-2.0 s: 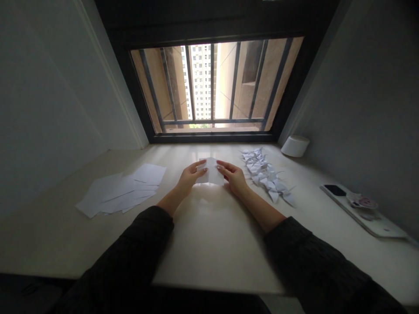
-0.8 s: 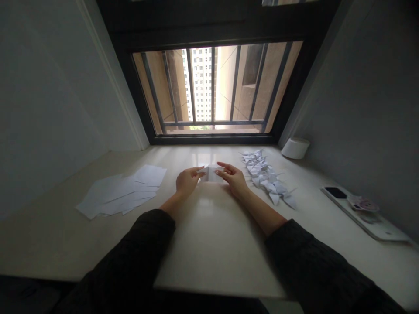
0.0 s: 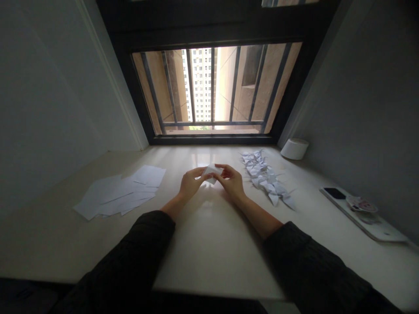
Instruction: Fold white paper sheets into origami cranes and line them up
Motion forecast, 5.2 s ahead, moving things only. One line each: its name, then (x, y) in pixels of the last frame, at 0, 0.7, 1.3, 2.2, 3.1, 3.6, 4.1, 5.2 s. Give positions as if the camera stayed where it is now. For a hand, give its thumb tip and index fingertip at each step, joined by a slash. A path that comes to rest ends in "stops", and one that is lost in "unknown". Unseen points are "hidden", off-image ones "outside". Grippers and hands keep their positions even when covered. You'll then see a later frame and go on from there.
left hand: (212, 175)/(212, 169) (210, 173)/(212, 168) (209, 170)/(211, 170) (204, 167)/(205, 166) (210, 172)/(209, 166) (211, 174)/(211, 169) (209, 171)/(208, 168) (209, 175)/(209, 173)
right hand: (214, 174)/(215, 166) (212, 174)/(211, 167) (210, 176)/(209, 168) (208, 179)/(209, 177) (216, 171)/(216, 165) (217, 171)/(215, 166) stops

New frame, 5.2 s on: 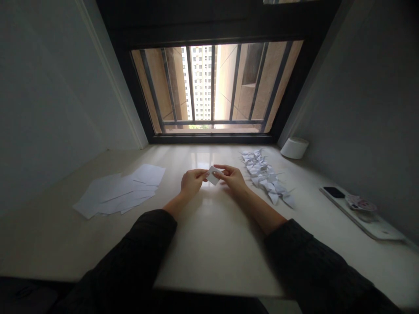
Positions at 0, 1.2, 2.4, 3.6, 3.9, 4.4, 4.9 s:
white origami paper sheet: (213, 175) (208, 168) stops
left hand: (209, 174)/(209, 172) (211, 173)/(211, 173) (210, 170)/(212, 173) (205, 170)/(206, 174) (206, 168)/(205, 171) (206, 168)/(206, 161) (206, 169)/(209, 165)
right hand: (215, 172)/(214, 167) (213, 173)/(213, 166) (215, 171)/(214, 166) (215, 174)/(214, 162) (211, 176)/(209, 169) (207, 177)/(208, 167) (207, 178)/(208, 168)

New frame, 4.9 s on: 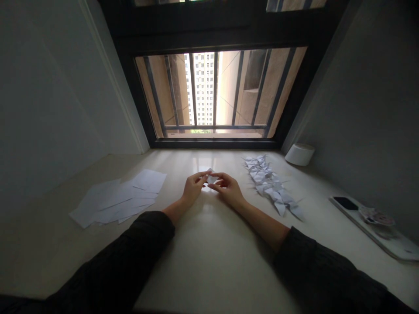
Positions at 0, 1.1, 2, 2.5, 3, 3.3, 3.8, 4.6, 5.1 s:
left hand: (209, 176)/(212, 172) (209, 175)/(208, 174) (210, 176)/(207, 175) (209, 175)/(208, 174) (210, 175)/(208, 175) (211, 176)/(203, 172) (213, 178)/(207, 174) (211, 176)/(206, 168) (209, 175)/(209, 172)
right hand: (210, 186)/(211, 175) (214, 180)/(214, 174) (216, 178)/(216, 175) (217, 179)/(219, 173) (217, 179)/(218, 174) (218, 178)/(219, 174) (216, 181)/(222, 176) stops

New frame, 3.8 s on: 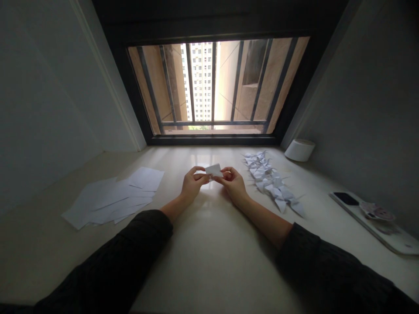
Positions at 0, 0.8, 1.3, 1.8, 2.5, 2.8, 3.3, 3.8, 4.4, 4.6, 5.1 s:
right hand: (215, 178)/(222, 173) (215, 178)/(221, 175) (215, 178)/(220, 175) (212, 181)/(215, 173) (210, 182)/(210, 170) (212, 179)/(212, 174) (219, 172)/(218, 175) stops

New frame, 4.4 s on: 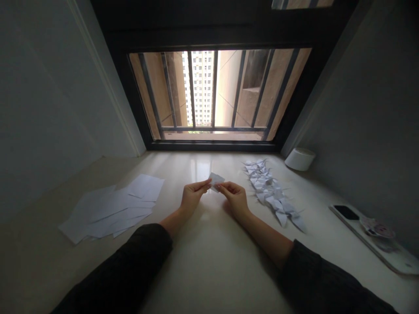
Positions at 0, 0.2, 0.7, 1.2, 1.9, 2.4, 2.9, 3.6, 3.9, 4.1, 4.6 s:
left hand: (212, 186)/(210, 179) (212, 186)/(210, 179) (211, 185)/(210, 179) (211, 186)/(210, 180) (211, 187)/(210, 180) (214, 187)/(214, 186) (214, 187)/(216, 186) (214, 186)/(215, 190) stops
right hand: (218, 187)/(218, 186) (218, 186)/(218, 186) (217, 186)/(219, 186) (218, 186)/(219, 186) (218, 186)/(220, 185) (218, 187)/(221, 184) (220, 186)/(222, 183) (219, 187)/(224, 183) (218, 188)/(226, 185) (219, 187)/(225, 186) (220, 185)/(225, 180)

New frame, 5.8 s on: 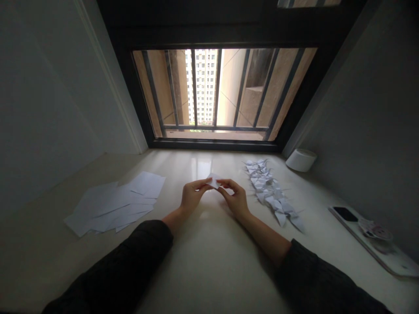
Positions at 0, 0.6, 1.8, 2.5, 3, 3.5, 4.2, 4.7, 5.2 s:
left hand: (212, 186)/(211, 179) (212, 186)/(211, 180) (212, 185)/(211, 178) (213, 184)/(207, 178) (216, 185)/(217, 189) (215, 185)/(218, 189) (215, 184)/(217, 187) (220, 191)/(219, 191) (215, 185)/(215, 186)
right hand: (219, 187)/(217, 182) (218, 186)/(217, 184) (219, 184)/(220, 183) (220, 184)/(227, 186) (222, 182)/(225, 182) (219, 187)/(226, 180) (223, 183)/(228, 181) (230, 182)/(231, 175) (222, 185)/(219, 177)

